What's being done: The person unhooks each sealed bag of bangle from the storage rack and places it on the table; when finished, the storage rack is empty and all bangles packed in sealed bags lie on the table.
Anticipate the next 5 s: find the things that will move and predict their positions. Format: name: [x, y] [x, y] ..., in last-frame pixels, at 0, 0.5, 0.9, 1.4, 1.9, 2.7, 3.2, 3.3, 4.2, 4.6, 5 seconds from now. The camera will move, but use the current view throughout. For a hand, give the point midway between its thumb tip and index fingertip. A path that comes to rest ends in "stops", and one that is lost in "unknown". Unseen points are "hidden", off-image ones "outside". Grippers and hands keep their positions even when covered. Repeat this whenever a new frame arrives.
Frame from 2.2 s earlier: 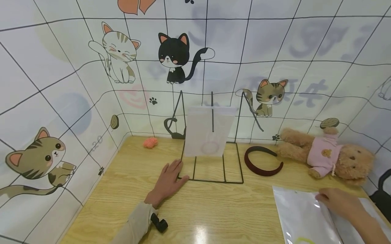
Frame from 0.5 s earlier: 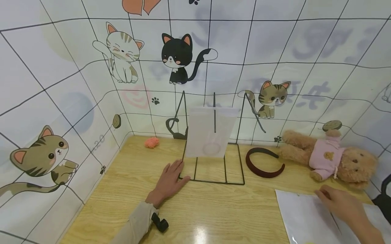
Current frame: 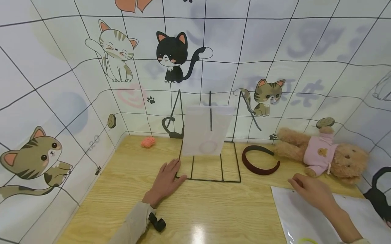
sealed bag with pink bangle: [206, 131] [206, 131] [206, 131] [206, 131] [206, 131] [206, 131] [205, 131] [205, 131] [209, 134] [208, 136] [210, 142]
right hand: [295, 185] [263, 170] [244, 151] [240, 131] [235, 125] [236, 120] [234, 122] [234, 123] [230, 122] [231, 124] [235, 126]

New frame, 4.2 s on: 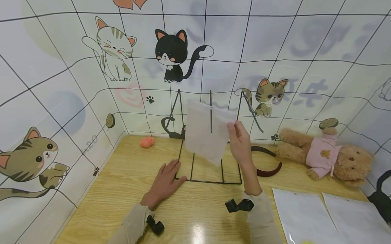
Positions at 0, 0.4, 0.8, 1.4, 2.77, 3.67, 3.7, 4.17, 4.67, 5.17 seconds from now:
sealed bag with pink bangle: [209, 134] [209, 137] [210, 143] [211, 147] [219, 155] [223, 160] [223, 160] [206, 164] [193, 187] [208, 202]
right hand: [231, 123] [232, 125] [236, 127] [235, 129] [239, 133] [240, 135] [240, 135] [222, 143] [212, 167] [234, 174]

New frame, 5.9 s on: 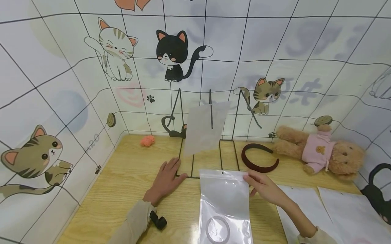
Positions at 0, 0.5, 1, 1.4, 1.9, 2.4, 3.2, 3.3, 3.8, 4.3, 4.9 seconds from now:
sealed bag with pink bangle: [224, 209] [234, 213] [245, 216] [252, 216] stops
right hand: [248, 181] [256, 188] [263, 191] [265, 189] [267, 187] [266, 186] [264, 189] [264, 188] [258, 174] [256, 143] [239, 112]

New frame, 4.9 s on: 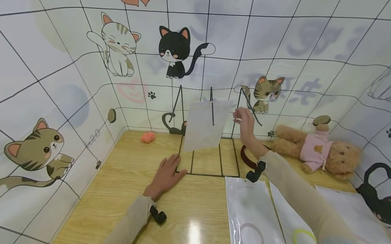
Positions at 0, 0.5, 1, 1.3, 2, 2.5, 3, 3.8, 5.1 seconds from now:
sealed bag with pale gray bangle: [206, 125] [207, 125] [208, 125] [209, 128] [213, 132] [214, 139] [214, 146] [201, 177] [201, 205]
right hand: [240, 110] [233, 106] [232, 109] [233, 110] [235, 113] [236, 119] [237, 127] [224, 154] [223, 176]

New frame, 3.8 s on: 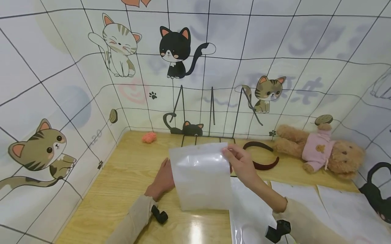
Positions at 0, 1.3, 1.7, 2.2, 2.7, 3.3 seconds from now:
sealed bag with pale gray bangle: [202, 177] [202, 205] [203, 211] [203, 215] stops
right hand: [225, 153] [224, 175] [224, 181] [224, 187] [224, 186] unknown

